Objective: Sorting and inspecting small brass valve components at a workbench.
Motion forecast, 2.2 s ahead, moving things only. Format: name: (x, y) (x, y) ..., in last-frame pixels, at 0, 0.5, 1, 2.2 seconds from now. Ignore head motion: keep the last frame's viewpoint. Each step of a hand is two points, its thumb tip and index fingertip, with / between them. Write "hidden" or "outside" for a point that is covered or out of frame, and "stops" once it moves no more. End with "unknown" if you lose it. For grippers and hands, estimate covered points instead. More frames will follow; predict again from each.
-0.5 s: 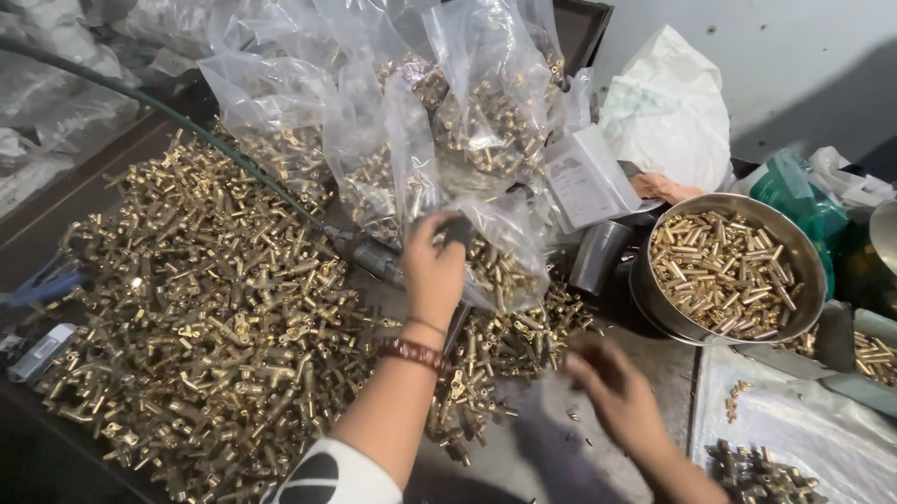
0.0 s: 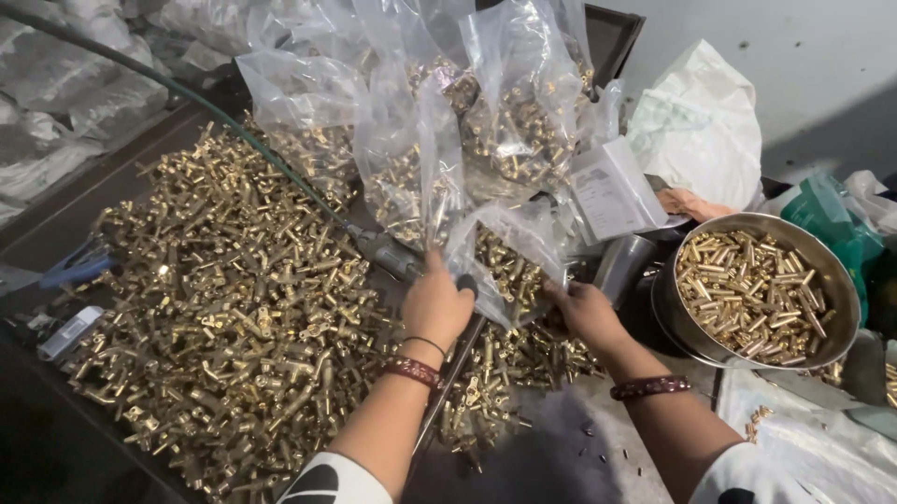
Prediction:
clear plastic bag of brass parts: (507, 266) (502, 197) (502, 211) (488, 229)
left hand: (466, 290)/(435, 255) (442, 160)/(443, 130) (452, 169)/(453, 149) (440, 316)/(451, 276)
right hand: (547, 285)/(544, 302) (586, 131)/(575, 151) (568, 175)/(563, 196) (571, 341)/(561, 350)

